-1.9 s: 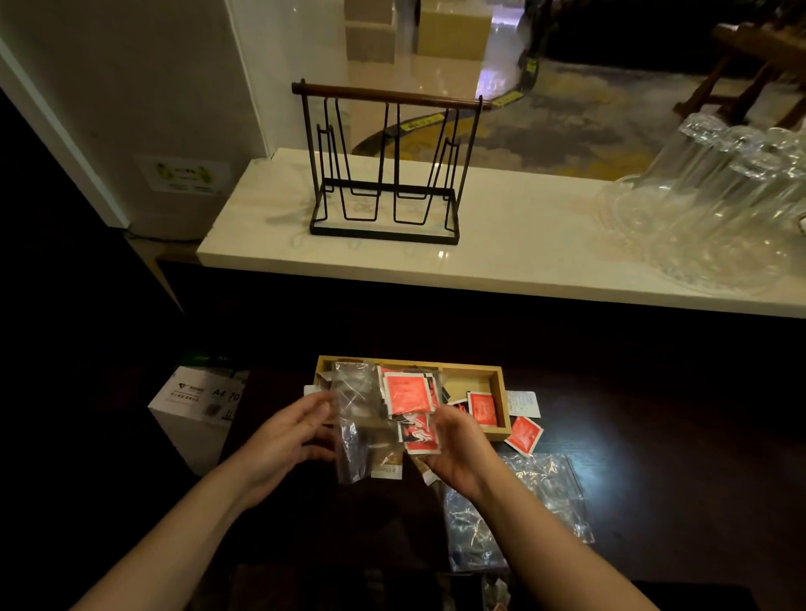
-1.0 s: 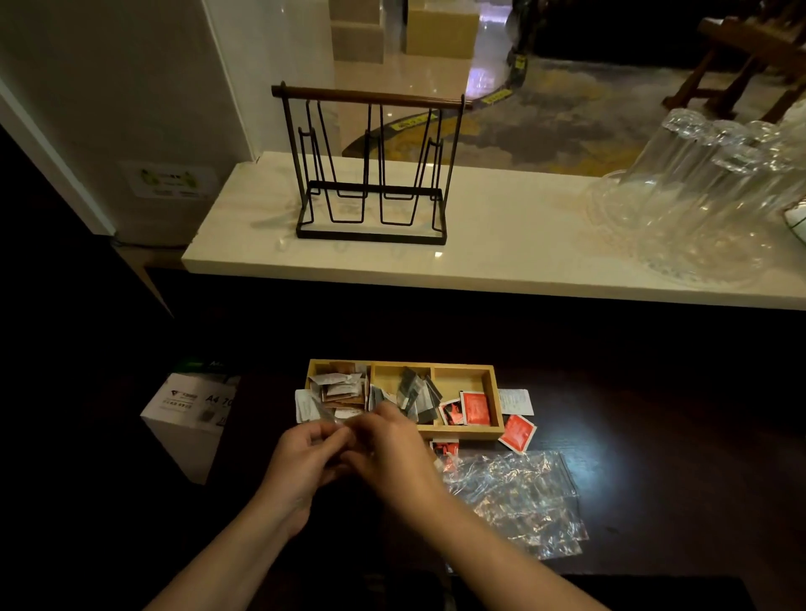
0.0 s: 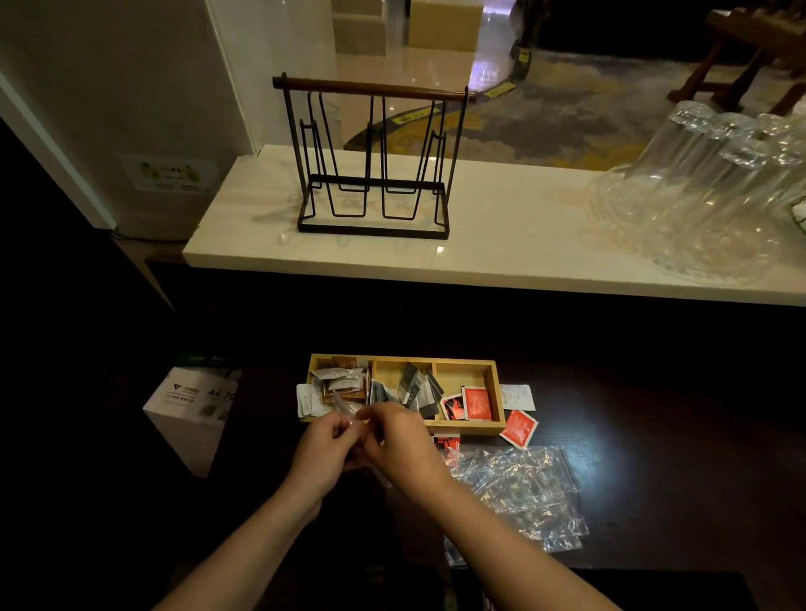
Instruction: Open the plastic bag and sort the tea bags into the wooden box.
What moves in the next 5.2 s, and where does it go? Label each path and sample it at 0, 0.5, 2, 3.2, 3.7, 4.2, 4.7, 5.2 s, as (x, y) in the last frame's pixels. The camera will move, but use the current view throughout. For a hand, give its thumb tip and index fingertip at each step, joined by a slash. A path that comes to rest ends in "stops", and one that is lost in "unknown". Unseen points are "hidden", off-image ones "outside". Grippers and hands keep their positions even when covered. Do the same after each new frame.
clear zip plastic bag: (359, 435) (359, 438) (348, 454) (417, 371) (433, 376) (441, 380) (445, 384) (450, 380)
bunch of red tea bags: hidden hidden (352, 461) (399, 373) (417, 376) (449, 387) (456, 392) (462, 393)
left hand: (360, 422)/(367, 434) (359, 424)/(363, 441) (291, 417)/(304, 432) (362, 344)/(362, 362) (388, 338)/(386, 354) (409, 330)/(408, 345) (426, 329)/(422, 346) (430, 324)/(426, 341)
right hand: (362, 423)/(357, 406) (362, 423)/(359, 415) (344, 420)/(342, 416) (479, 353)/(476, 351) (484, 370)/(485, 369) (488, 380)/(492, 377) (487, 388)/(485, 381) (486, 385)/(493, 371)

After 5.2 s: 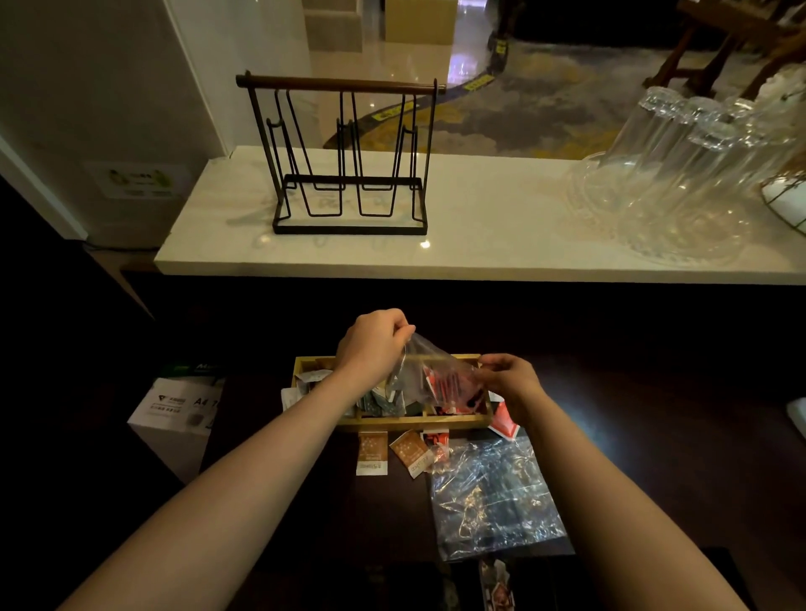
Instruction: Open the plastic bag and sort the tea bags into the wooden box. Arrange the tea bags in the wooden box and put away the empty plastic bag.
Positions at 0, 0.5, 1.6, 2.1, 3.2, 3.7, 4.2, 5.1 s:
clear zip plastic bag: (436, 375) (440, 371) (438, 366) (450, 354) (494, 492) (495, 493) hidden hidden
stack of empty clear plastic bags: (495, 496) (495, 496) (495, 496) (495, 496) (495, 496) (491, 509) (459, 492) (274, 490)
left hand: (412, 321)/(408, 338) (422, 315)/(418, 331) (415, 311)/(407, 329) (458, 307)/(447, 326) (440, 493)/(437, 501) (450, 504)/(447, 497) (416, 478)/(421, 472) (230, 463)/(198, 452)
right hand: (472, 378)/(479, 364) (479, 373)/(483, 361) (482, 367)/(484, 356) (493, 364)/(484, 364) (551, 468)/(553, 479) (519, 497)/(556, 486) (481, 492)/(498, 479) (431, 448)/(450, 445)

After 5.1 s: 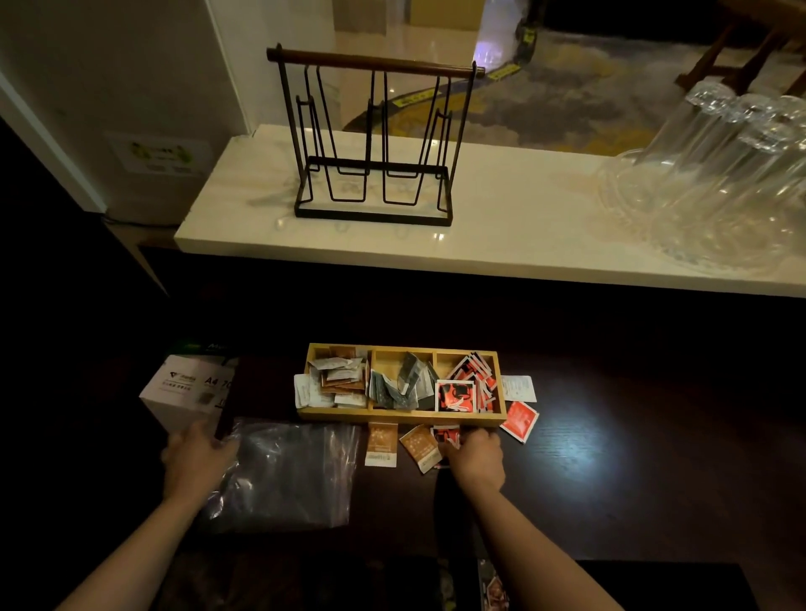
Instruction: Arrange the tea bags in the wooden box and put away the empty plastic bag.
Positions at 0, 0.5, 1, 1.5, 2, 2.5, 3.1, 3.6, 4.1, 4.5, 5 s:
stack of empty clear plastic bags: (283, 475) (293, 461) stops
red tea bag: (519, 421) (519, 421) (523, 418) (522, 414) (464, 377) (476, 366) (466, 364) hidden hidden hidden hidden
red and black tea bag: (446, 438) (452, 438) (519, 411) (520, 408) (458, 377) (473, 366) (461, 364) hidden hidden hidden hidden
brown and white tea bag: (382, 443) (382, 443) (382, 443) (382, 443) (382, 443) (380, 431) (391, 442) (394, 443) (339, 348) (334, 366) hidden
brown and white tea bag: (422, 447) (423, 440) (427, 448) (429, 447) (429, 448) (427, 452) (399, 444) (402, 443) (348, 344) (342, 364) hidden
left hand: (240, 445)/(210, 431) (410, 476)/(443, 439) (412, 474)/(436, 446) (420, 471)/(436, 454) (419, 472)/(433, 457) (426, 467)/(437, 438) (384, 461)/(393, 431) (394, 460)/(385, 423) (351, 342)/(337, 327) (340, 373)/(336, 349) (353, 371)/(344, 340)
right hand: (441, 443)/(460, 441) (445, 443)/(454, 440) (512, 415)/(525, 416) (513, 416)/(530, 397) (452, 383)/(455, 368) (471, 374)/(479, 355) (451, 368)/(463, 361) (467, 363)/(472, 360) (509, 373)/(511, 367) (545, 384)/(550, 379) (506, 394)/(506, 365)

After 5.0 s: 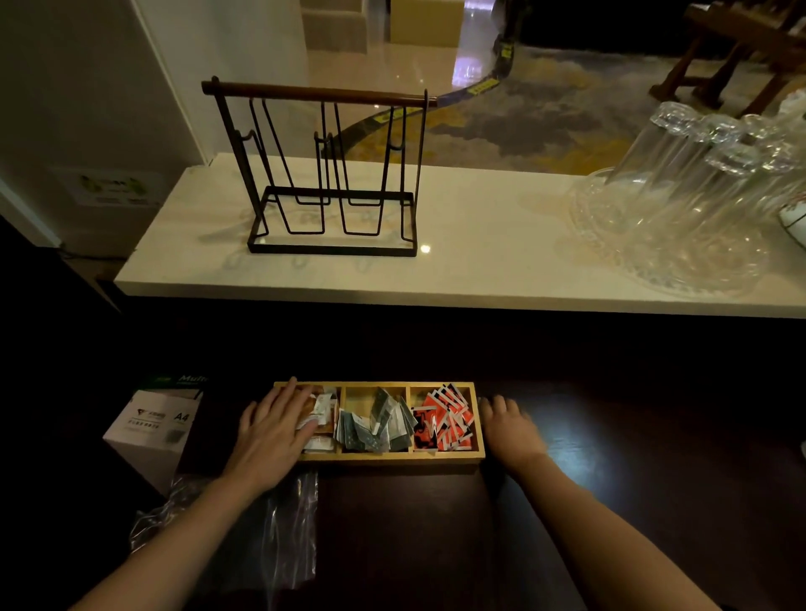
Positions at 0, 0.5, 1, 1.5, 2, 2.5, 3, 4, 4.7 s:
stack of empty clear plastic bags: (246, 532) (246, 532) (246, 532) (246, 532) (210, 564) (180, 578) (182, 596) outside outside
grey-green and white tea bag: (500, 417) (503, 408) (415, 398) (366, 413) (359, 417) stops
left hand: (314, 418)/(308, 380) (346, 453)/(347, 413) (357, 458)/(355, 416) (333, 459)/(345, 420) (179, 532)/(117, 543) (213, 544)/(164, 530) (197, 532)/(172, 539) (255, 471)/(263, 457) (247, 499)/(274, 491)
right hand: (485, 427)/(485, 395) (506, 407)/(502, 403) (424, 388)/(423, 380) (383, 405)/(382, 396) (342, 507)/(345, 493) (254, 544)/(288, 511) (291, 505)/(285, 514) (342, 443)/(318, 446) (355, 488)/(352, 505)

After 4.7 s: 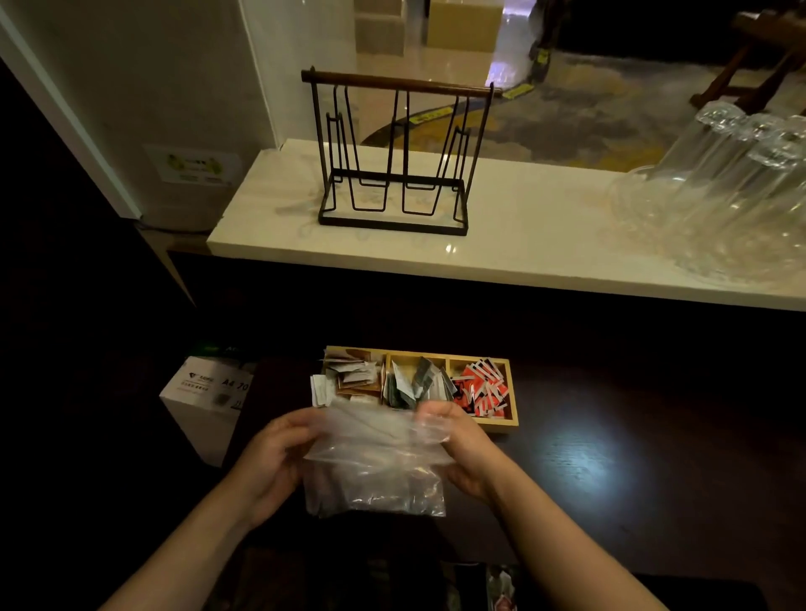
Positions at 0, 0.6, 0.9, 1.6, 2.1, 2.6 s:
stack of empty clear plastic bags: (377, 460) (387, 395) (448, 406) (610, 582) outside outside
left hand: (323, 423)/(346, 418) (363, 426)/(362, 400) (430, 445)/(435, 420) (528, 491)/(542, 483) (548, 522)/(569, 504) (551, 521)/(572, 504)
right hand: (410, 427)/(412, 436) (456, 410)/(430, 397) (432, 447)/(427, 431) (596, 601)/(582, 595) outside outside

